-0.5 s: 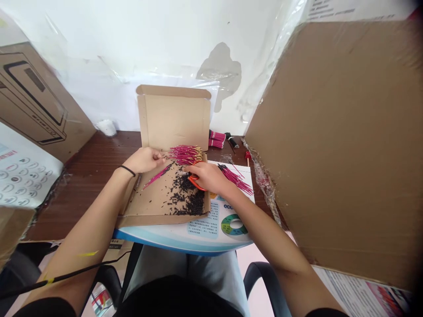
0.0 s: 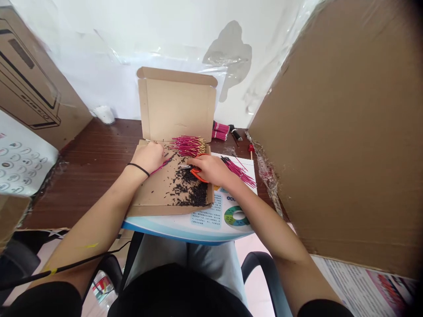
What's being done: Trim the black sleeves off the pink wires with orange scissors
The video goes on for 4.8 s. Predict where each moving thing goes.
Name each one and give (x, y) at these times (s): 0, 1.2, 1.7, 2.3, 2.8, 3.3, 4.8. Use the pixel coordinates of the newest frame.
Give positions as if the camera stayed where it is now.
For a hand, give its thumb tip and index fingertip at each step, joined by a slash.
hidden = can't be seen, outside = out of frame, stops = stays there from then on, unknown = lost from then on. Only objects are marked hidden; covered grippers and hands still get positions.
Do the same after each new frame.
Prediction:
orange-handled scissors: (194, 172) (201, 162) (203, 160) (225, 148) (218, 155) (211, 157) (214, 156)
pink wire with black sleeve: hidden hidden hidden hidden hidden (165, 159) (205, 150)
right hand: (196, 168)/(187, 165) (182, 165)/(188, 152) (186, 161)/(189, 145) (222, 147)/(218, 139) (216, 154)/(217, 153) (207, 155)/(209, 153) (206, 157)/(202, 145)

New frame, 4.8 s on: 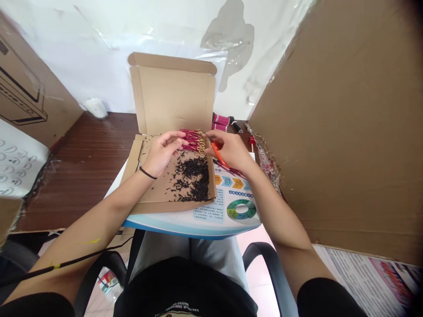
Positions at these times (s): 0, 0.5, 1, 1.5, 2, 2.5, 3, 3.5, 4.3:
orange-handled scissors: (215, 150) (226, 152) (229, 151) (235, 148) (225, 149) (218, 152) (218, 151) (203, 156) (201, 156)
pink wire with black sleeve: hidden hidden hidden hidden hidden hidden (165, 143) (190, 153) (189, 153)
left hand: (185, 140)/(185, 137) (186, 149)/(188, 147) (180, 145)/(183, 144) (175, 142)/(179, 141) (161, 155)/(160, 155) (162, 153)/(160, 154) (168, 147)/(165, 152) (192, 143)/(185, 145) (193, 144)/(189, 139)
right hand: (207, 151)/(202, 138) (230, 150)/(227, 150) (232, 150)/(228, 148) (235, 148)/(234, 146) (221, 149)/(225, 147) (215, 151)/(219, 150) (214, 147)/(217, 146) (185, 157)/(191, 148) (182, 158)/(193, 149)

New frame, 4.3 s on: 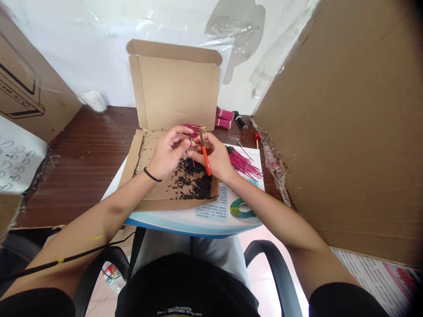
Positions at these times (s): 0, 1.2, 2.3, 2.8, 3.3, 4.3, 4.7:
orange-handled scissors: (204, 152) (229, 148) (212, 147) (205, 153) (204, 154) stops
left hand: (196, 140)/(191, 134) (167, 127)/(167, 134) (193, 139)/(188, 144) (192, 141)/(187, 136) (197, 142)/(191, 136) (194, 141)/(192, 141) (197, 144)/(191, 144)
right hand: (184, 155)/(195, 145) (231, 147)/(226, 145) (192, 150)/(200, 146) (184, 157)/(193, 150) (185, 158)/(193, 153) (188, 154)/(200, 155) (188, 154)/(199, 155)

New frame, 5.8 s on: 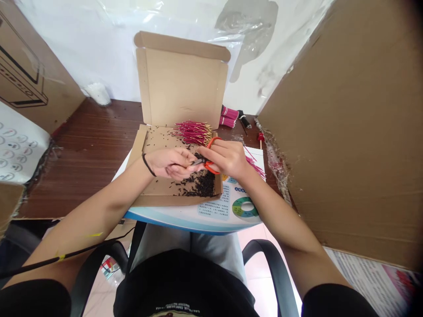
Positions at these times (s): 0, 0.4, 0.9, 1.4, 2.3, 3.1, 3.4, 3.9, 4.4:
orange-handled scissors: (210, 160) (207, 152) (213, 153) (209, 153) (215, 151) (219, 142) (225, 138) (215, 149) hidden
pink wire with black sleeve: (196, 161) (196, 140) (198, 146) (195, 140) (200, 145) (198, 152) (195, 142) (199, 149) (195, 145)
left hand: (201, 162)/(192, 167) (194, 138)/(193, 139) (204, 143)/(192, 153) (196, 137)/(195, 147) (198, 146)/(197, 157) (197, 148)/(195, 159) (198, 140)/(194, 153) (199, 148)/(197, 159) (196, 144)/(193, 154)
right hand: (196, 161)/(197, 149) (194, 147)/(204, 149) (200, 152)/(205, 142) (195, 153)/(204, 144) (207, 147)/(198, 140) (218, 138)/(214, 135) (210, 136)/(211, 130) (204, 151)/(202, 144) unknown

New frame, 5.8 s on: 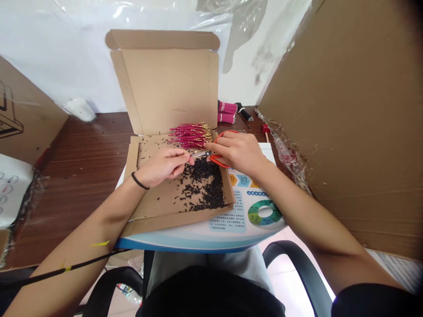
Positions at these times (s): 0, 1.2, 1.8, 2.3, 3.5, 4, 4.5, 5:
orange-handled scissors: (214, 156) (212, 162) (211, 164) (211, 163) (215, 154) (218, 149) (219, 148) (217, 151)
left hand: (192, 156)/(192, 164) (190, 160)/(191, 169) (190, 162)/(199, 169) (192, 160)/(198, 167) (192, 151)/(193, 161) (203, 154)/(198, 166) (202, 153)/(199, 167) (205, 158)/(196, 166)
right hand: (211, 150)/(204, 147) (209, 156)/(205, 153) (202, 166)/(210, 159) (208, 159)/(207, 155) (197, 155)/(204, 150) (198, 151)/(199, 134) (200, 153)/(199, 132) (203, 158)/(202, 144)

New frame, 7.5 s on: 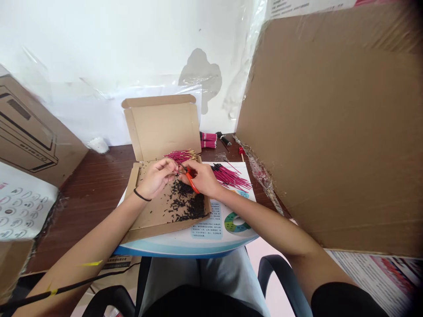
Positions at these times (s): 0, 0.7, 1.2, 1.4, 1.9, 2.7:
pink wire with black sleeve: hidden (160, 175) (170, 168) (174, 170) stops
left hand: (175, 162)/(172, 168) (162, 175)/(160, 178) (171, 169)/(168, 173) (178, 167)/(174, 172) (179, 170)/(178, 173) (181, 171)/(177, 180)
right hand: (181, 176)/(180, 171) (183, 172)/(181, 167) (183, 172)/(183, 168) (184, 172)/(186, 171) (180, 179)/(194, 180) (179, 178)/(193, 181)

